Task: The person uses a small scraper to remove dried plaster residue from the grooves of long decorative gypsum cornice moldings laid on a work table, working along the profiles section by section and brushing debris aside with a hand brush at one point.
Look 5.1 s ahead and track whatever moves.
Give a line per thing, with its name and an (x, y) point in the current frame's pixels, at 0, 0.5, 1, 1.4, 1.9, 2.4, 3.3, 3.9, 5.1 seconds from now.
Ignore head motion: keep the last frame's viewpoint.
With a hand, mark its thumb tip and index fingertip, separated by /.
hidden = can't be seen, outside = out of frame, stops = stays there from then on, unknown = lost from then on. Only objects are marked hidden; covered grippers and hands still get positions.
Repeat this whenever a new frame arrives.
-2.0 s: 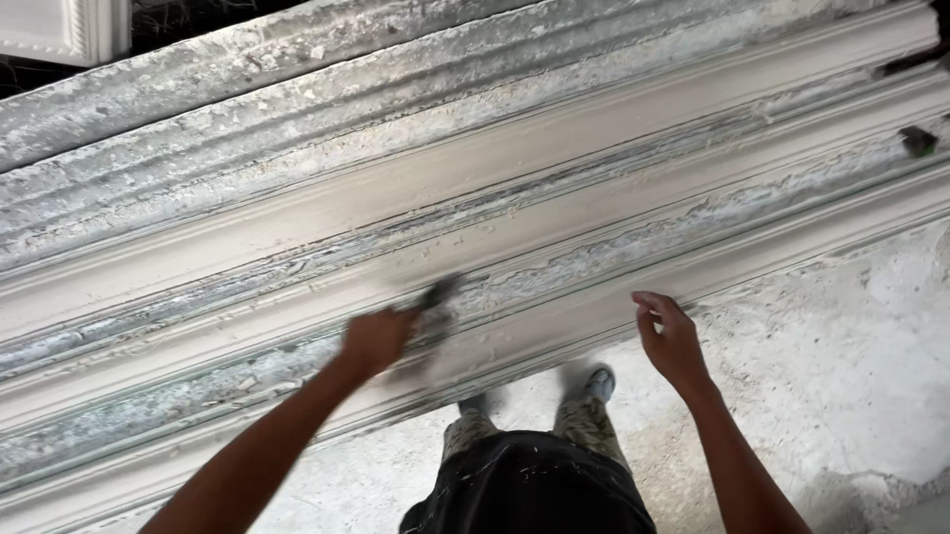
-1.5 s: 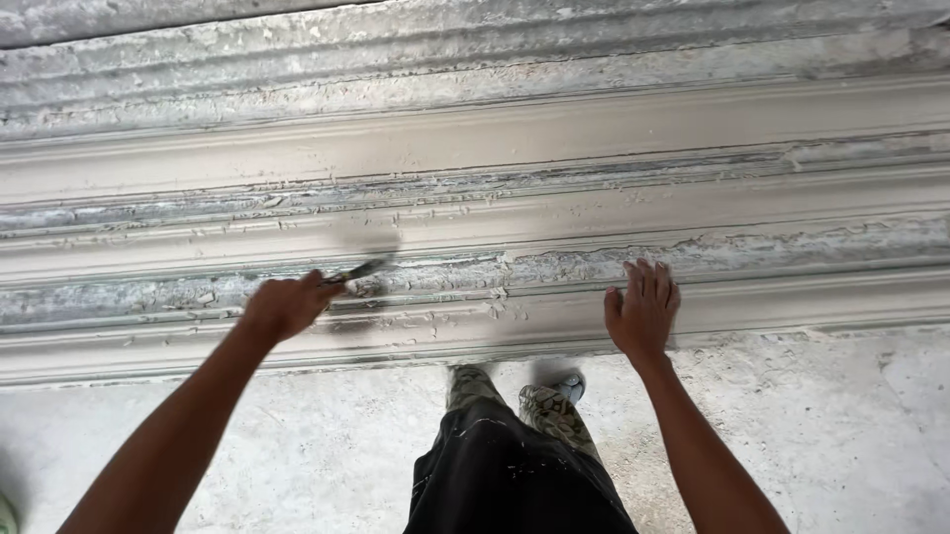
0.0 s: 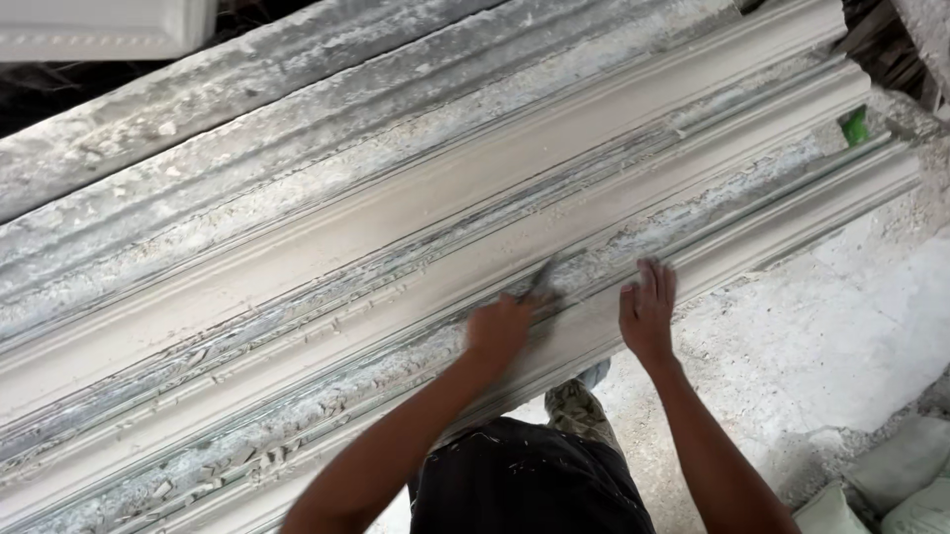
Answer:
small metal scraper with dark handle: (534, 285) (584, 264) (599, 267) (588, 265) (588, 255) (571, 261) (583, 242) (695, 191) (666, 204)
left hand: (520, 321)/(521, 311) (572, 299)/(588, 275) (594, 292)/(583, 265) (577, 301)/(575, 271) (581, 279)/(578, 272) (574, 290)/(582, 270) (575, 269)/(578, 258) (690, 218)/(689, 210) (684, 239)/(682, 223)
right hand: (628, 286)/(640, 262) (723, 218)/(730, 193) (813, 113)/(798, 119) (794, 121)/(784, 124) (780, 187)/(799, 165) (780, 185)/(798, 162) (807, 162)/(831, 131) (812, 150)/(827, 115) (818, 98)/(797, 112)

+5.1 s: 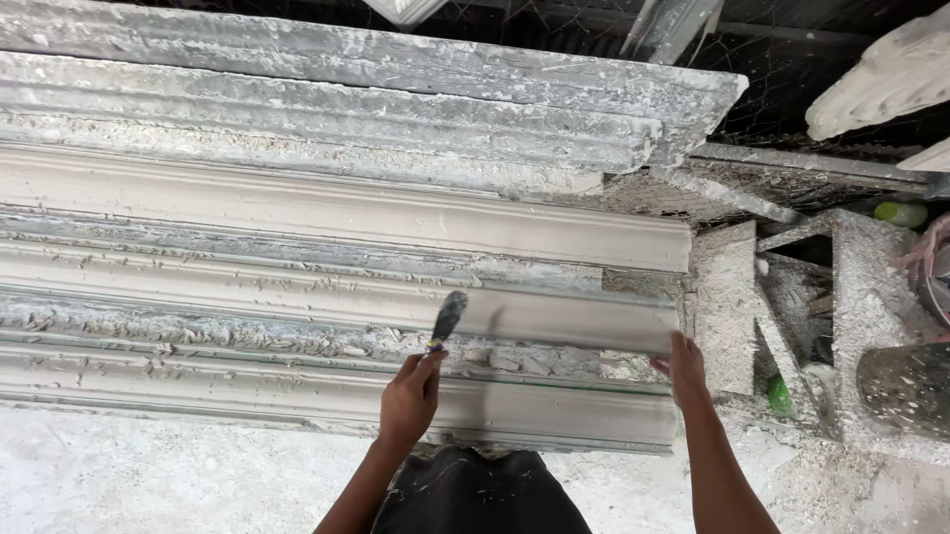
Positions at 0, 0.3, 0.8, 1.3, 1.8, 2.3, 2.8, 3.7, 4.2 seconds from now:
small metal scraper with dark handle: (442, 329) (430, 321) (479, 329) (478, 336) (479, 335) (462, 364) (328, 396) outside outside
left hand: (437, 369)/(445, 354) (425, 361)/(432, 344) (468, 366)/(477, 351) (471, 374)/(480, 360) (474, 373)/(481, 358) (454, 401)/(461, 382) (326, 439)/(329, 421) outside outside
right hand: (673, 323)/(662, 326) (677, 341)/(693, 337) (571, 378)/(574, 365) (608, 370)/(611, 366) (695, 368)/(714, 358) (643, 352)/(648, 362) (472, 284)/(485, 279) outside outside

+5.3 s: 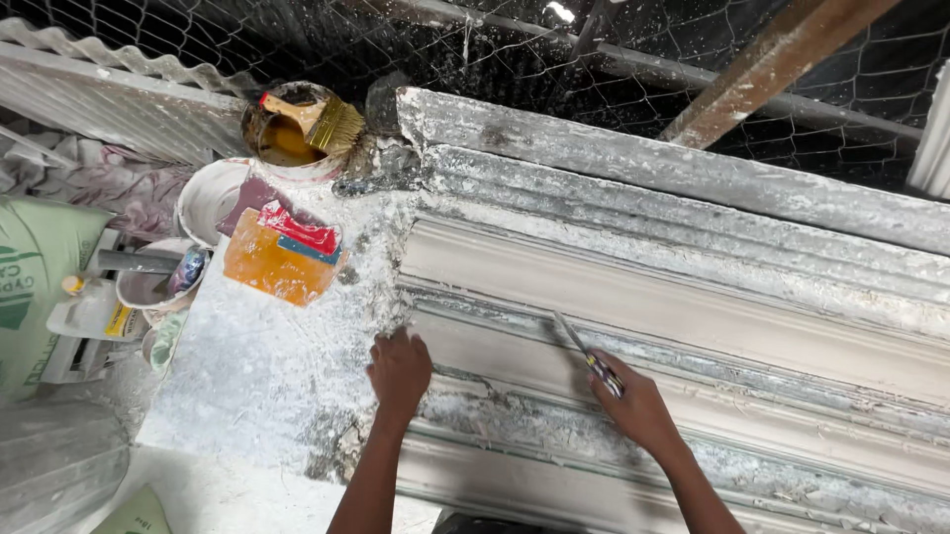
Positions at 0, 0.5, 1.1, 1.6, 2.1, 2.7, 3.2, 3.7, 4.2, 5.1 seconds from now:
small metal scraper with dark handle: (585, 353) (565, 275) (555, 258) (570, 258) (453, 242) (515, 239) (443, 242) (559, 258) (601, 260) (581, 269)
left hand: (419, 336)/(404, 328) (548, 275)/(544, 271) (467, 271)/(440, 251) (455, 276)/(431, 258) (450, 267)/(445, 265) (503, 243)/(502, 241) (390, 234)/(436, 235) (536, 265)/(551, 257) (588, 245)/(581, 244) (553, 267)/(575, 257)
right hand: (588, 377)/(592, 346) (572, 289)/(567, 271) (557, 264)/(555, 263) (578, 260)/(578, 272) (480, 280)/(458, 275) (726, 388)/(748, 372) (717, 387)/(737, 368) (719, 388)/(741, 366) (716, 385)/(740, 365) (709, 388)/(730, 370)

